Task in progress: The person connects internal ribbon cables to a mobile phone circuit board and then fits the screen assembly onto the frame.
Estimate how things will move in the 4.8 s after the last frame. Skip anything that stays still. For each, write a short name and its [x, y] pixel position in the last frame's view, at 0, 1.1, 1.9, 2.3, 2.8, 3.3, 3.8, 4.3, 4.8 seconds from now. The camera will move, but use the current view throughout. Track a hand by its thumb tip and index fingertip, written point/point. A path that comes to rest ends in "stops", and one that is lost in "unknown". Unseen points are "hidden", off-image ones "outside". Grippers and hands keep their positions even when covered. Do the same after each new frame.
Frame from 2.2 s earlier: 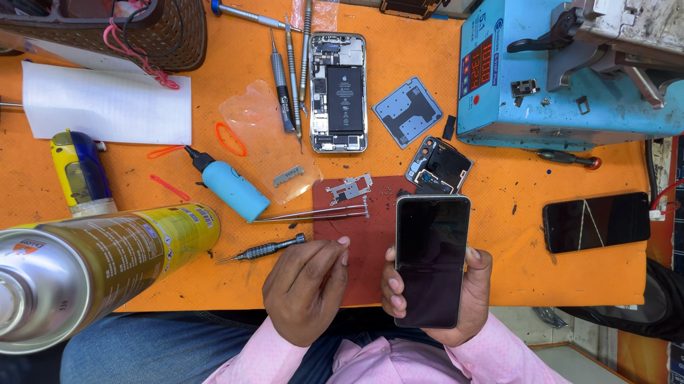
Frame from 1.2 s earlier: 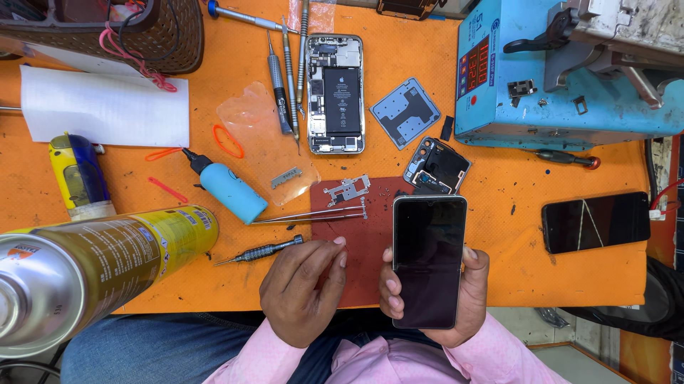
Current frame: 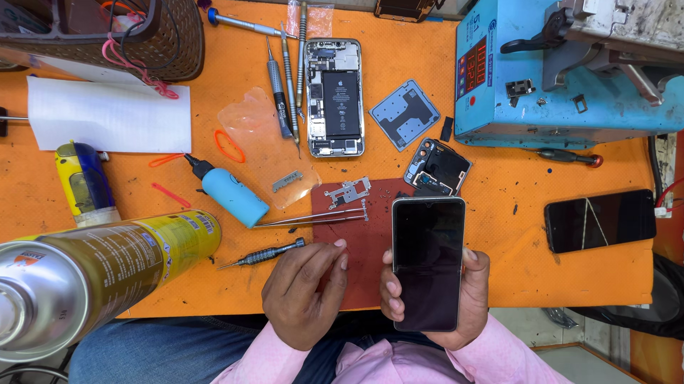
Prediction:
smartphone with black screen and open back: [427, 263] [428, 265] [428, 265] [420, 271] [425, 264] [406, 264] [401, 276] [409, 289] [414, 294]
left hand: [343, 257]/[335, 245] [344, 257]/[335, 245] [343, 256]/[335, 246] [340, 256]/[332, 245] [378, 293]/[377, 267] [381, 286]/[383, 285] [371, 284]/[383, 280] [386, 301]/[388, 291] [392, 312]/[389, 293]
right hand: [471, 246]/[390, 258] [473, 250]/[389, 258] [474, 251]/[390, 258] [463, 274]/[386, 255] [406, 295]/[441, 234] [393, 305]/[428, 237] [426, 294]/[425, 245] [439, 283]/[432, 241] [440, 282]/[432, 259]

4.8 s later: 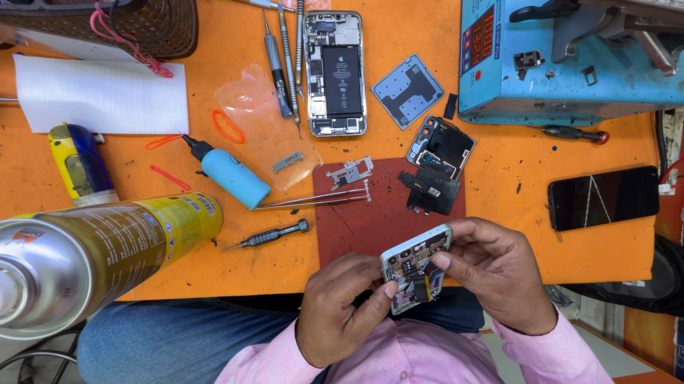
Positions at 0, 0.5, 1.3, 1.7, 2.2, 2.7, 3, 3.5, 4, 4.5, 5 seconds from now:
smartphone with black screen and open back: [416, 270] [420, 268] [395, 246] [405, 242] [420, 251] [438, 235] [441, 232] [435, 230] [435, 235] [435, 248] [445, 252]
left hand: [394, 288]/[390, 269] [399, 292]/[388, 279] [373, 267]/[376, 264] [390, 287]/[386, 255] [363, 259]/[359, 227] [363, 255]/[358, 223] [363, 254]/[358, 222] [359, 260]/[352, 225] [354, 260]/[348, 226] [362, 259]/[357, 234] [368, 259]/[363, 236]
right hand: [441, 258]/[433, 236] [441, 262]/[437, 241] [385, 296]/[421, 208] [402, 291]/[409, 211] [458, 251]/[386, 227] [487, 218]/[398, 220] [490, 218]/[401, 217] [483, 215]/[395, 222] [484, 218]/[394, 224] [481, 228]/[396, 234] [491, 227]/[404, 238]

